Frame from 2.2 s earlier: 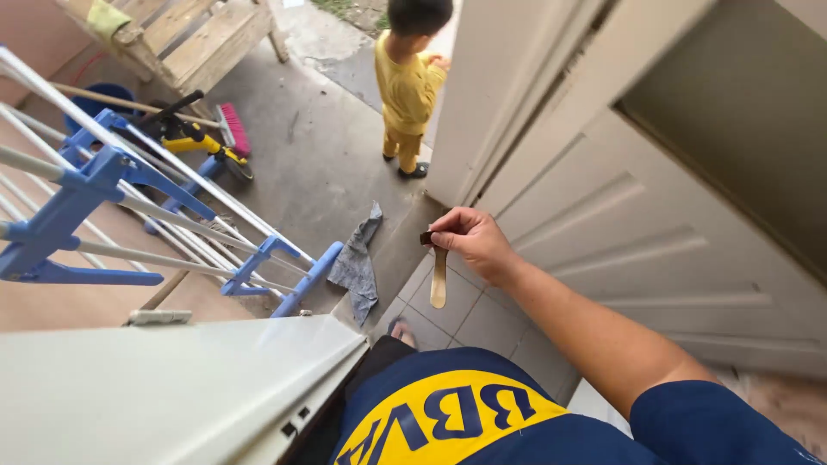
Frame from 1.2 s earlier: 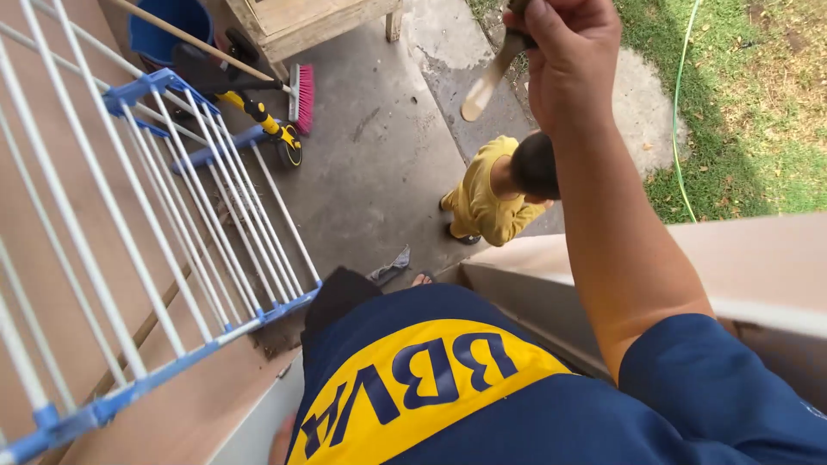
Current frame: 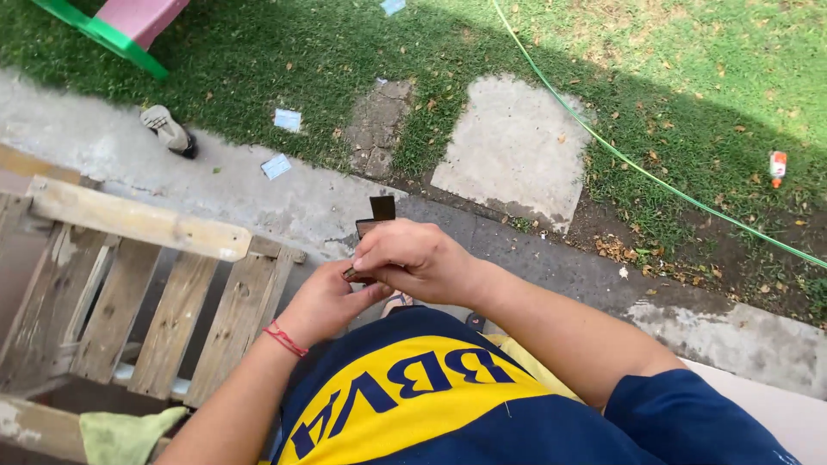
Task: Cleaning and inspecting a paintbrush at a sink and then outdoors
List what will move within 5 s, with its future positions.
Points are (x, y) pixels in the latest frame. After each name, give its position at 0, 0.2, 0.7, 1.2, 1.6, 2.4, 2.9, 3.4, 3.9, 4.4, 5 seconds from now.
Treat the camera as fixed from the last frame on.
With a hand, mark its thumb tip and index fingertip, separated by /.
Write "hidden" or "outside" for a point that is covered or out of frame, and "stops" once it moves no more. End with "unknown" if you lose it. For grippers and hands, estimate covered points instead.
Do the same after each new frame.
wooden-handled paintbrush: (372, 235) (382, 141) outside outside outside outside outside outside outside outside outside
loose clump of dark bristles: hidden hidden hidden (634, 119) outside outside outside outside outside outside outside
left hand: (384, 289)/(386, 281) (394, 198)/(394, 200) (325, 2)/(330, 2) outside outside outside outside outside outside outside outside
right hand: (362, 266)/(357, 270) (385, 165)/(380, 165) (571, 134)/(576, 131) (638, 117)/(642, 119) outside outside outside outside outside outside outside

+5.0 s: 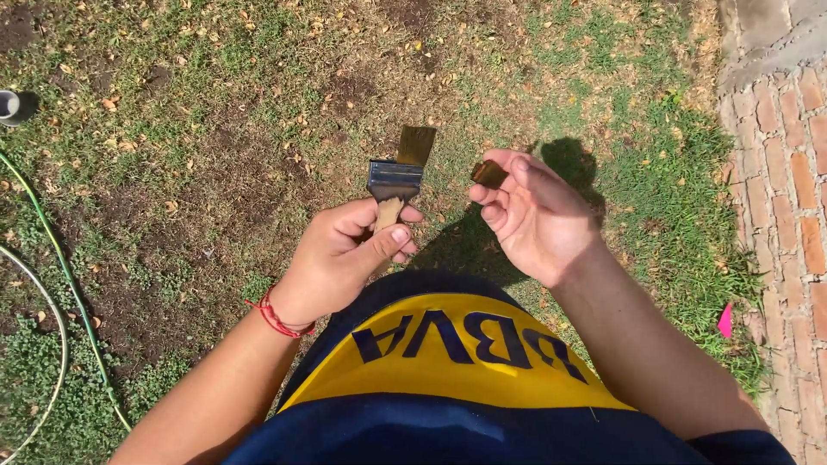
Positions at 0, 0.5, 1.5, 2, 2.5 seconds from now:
wooden-handled paintbrush: (393, 191) (386, 197) (413, 248) (411, 239) (413, 221)
loose clump of dark bristles: (488, 173) (484, 194) hidden hidden hidden
left hand: (405, 229)/(415, 229) (392, 230)/(404, 227) (400, 250)/(413, 231) (400, 244)/(407, 208) (396, 223)/(402, 175)
right hand: (513, 167)/(492, 159) (506, 147)/(447, 170) (438, 242)/(412, 233) (425, 231)/(426, 223) (407, 234)/(429, 227)

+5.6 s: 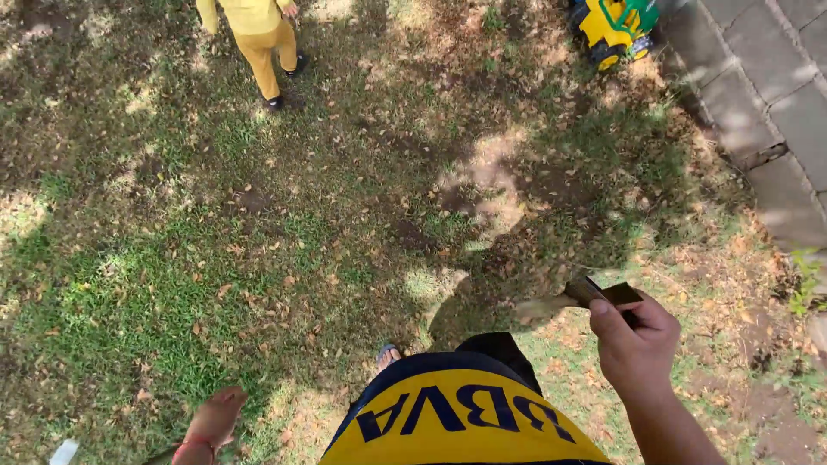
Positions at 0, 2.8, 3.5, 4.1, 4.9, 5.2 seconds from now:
wooden-handled paintbrush: (581, 294) outside outside outside outside outside
left hand: (244, 392)/(243, 393) outside outside outside outside outside
right hand: (594, 304)/(596, 318) outside outside outside outside outside

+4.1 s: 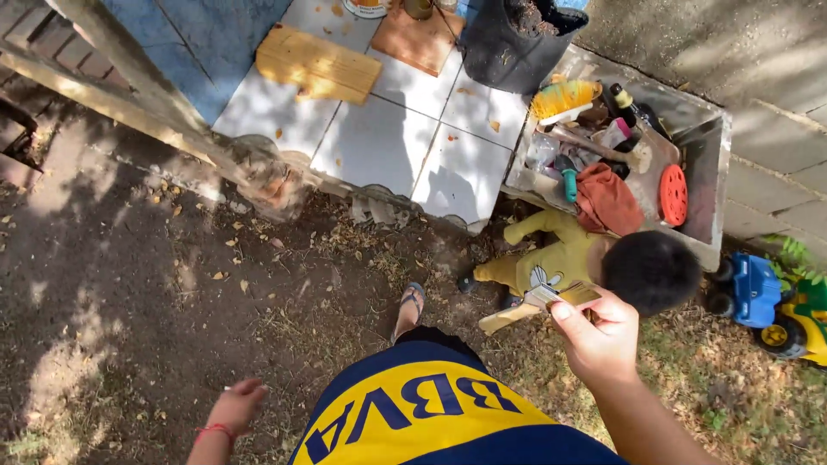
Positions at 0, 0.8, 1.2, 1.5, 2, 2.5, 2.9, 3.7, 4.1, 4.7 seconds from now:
wooden-handled paintbrush: (538, 301) (501, 146) (378, 101) (359, 71) (349, 60) (332, 50) (336, 55) (327, 54) (332, 56) (338, 57)
left hand: (265, 391)/(265, 385) (319, 194)/(316, 187) (365, 102)/(378, 101) (348, 70)/(359, 85) (341, 63)/(352, 61) (323, 48)/(337, 57) (326, 48)/(342, 57) (314, 39)/(334, 49) (316, 36)/(336, 45) (316, 26)/(337, 45)
right hand: (556, 304)/(556, 310) (514, 146)/(516, 155) (392, 109)/(394, 117) (368, 73)/(374, 87) (371, 62)/(379, 39) (351, 55)/(358, 37) (358, 65)/(368, 45) (337, 66)/(354, 40) (359, 66)/(367, 55) (354, 75)/(370, 57)

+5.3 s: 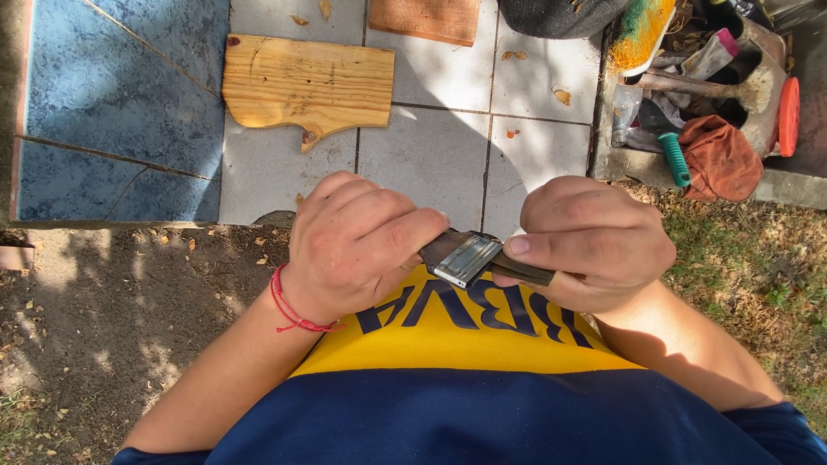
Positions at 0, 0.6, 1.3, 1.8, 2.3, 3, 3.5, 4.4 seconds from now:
wooden-handled paintbrush: (454, 253) (445, 258) (437, 225) (438, 221) (435, 230) (433, 234) (426, 197) (445, 218)
loose clump of dark bristles: hidden (566, 245) hidden hidden hidden hidden (553, 217) hidden
left hand: (421, 223)/(443, 222) (396, 211)/(427, 210) (397, 173)/(438, 169) (385, 164)/(440, 163) (399, 169)/(443, 179) (411, 168)/(439, 179) (400, 194)/(430, 159) (415, 213)/(442, 169)
right hand: (489, 279)/(512, 244) (523, 321)/(538, 195) (479, 242)/(485, 275) (471, 236)/(481, 271) (473, 251)/(488, 284) (483, 252)/(490, 287) (523, 250)/(472, 191) (506, 236)/(515, 222)

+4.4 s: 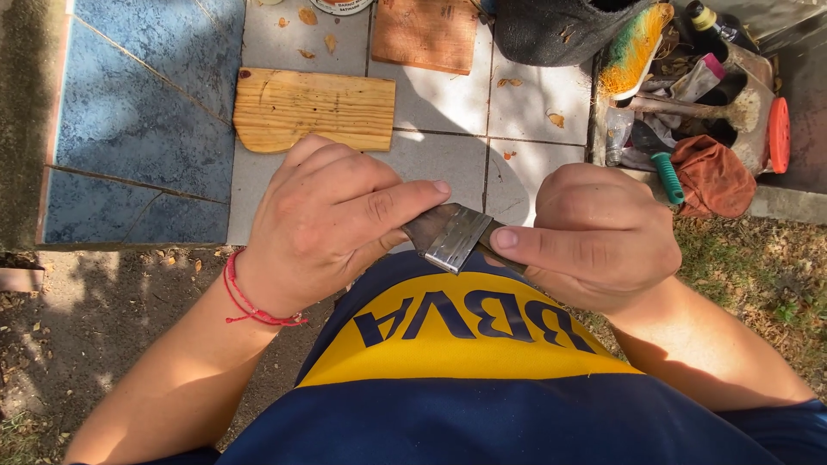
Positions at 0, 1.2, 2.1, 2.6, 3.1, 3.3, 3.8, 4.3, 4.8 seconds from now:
wooden-handled paintbrush: (442, 234) (400, 176) (431, 221) (429, 232) (433, 226) (433, 218) (423, 211) (418, 215) (429, 214)
loose clump of dark bristles: hidden (484, 182) (475, 212) (471, 220) (470, 203) (465, 201) (476, 199) (475, 207) hidden
left hand: (413, 229)/(439, 189) (432, 209)/(431, 171) (470, 222)/(465, 203) (470, 228)/(467, 203) (474, 238)/(464, 183) (471, 228)/(461, 182) (471, 226)/(452, 202) (457, 221)/(453, 213) (452, 224)/(453, 215)
right hand: (499, 250)/(506, 237) (545, 155)/(476, 153) (501, 222)/(502, 161) (494, 218)/(477, 198) (487, 208)/(485, 195) (484, 208)/(482, 197) (483, 222)/(493, 208) (479, 224)/(495, 217) (480, 223)/(496, 218)

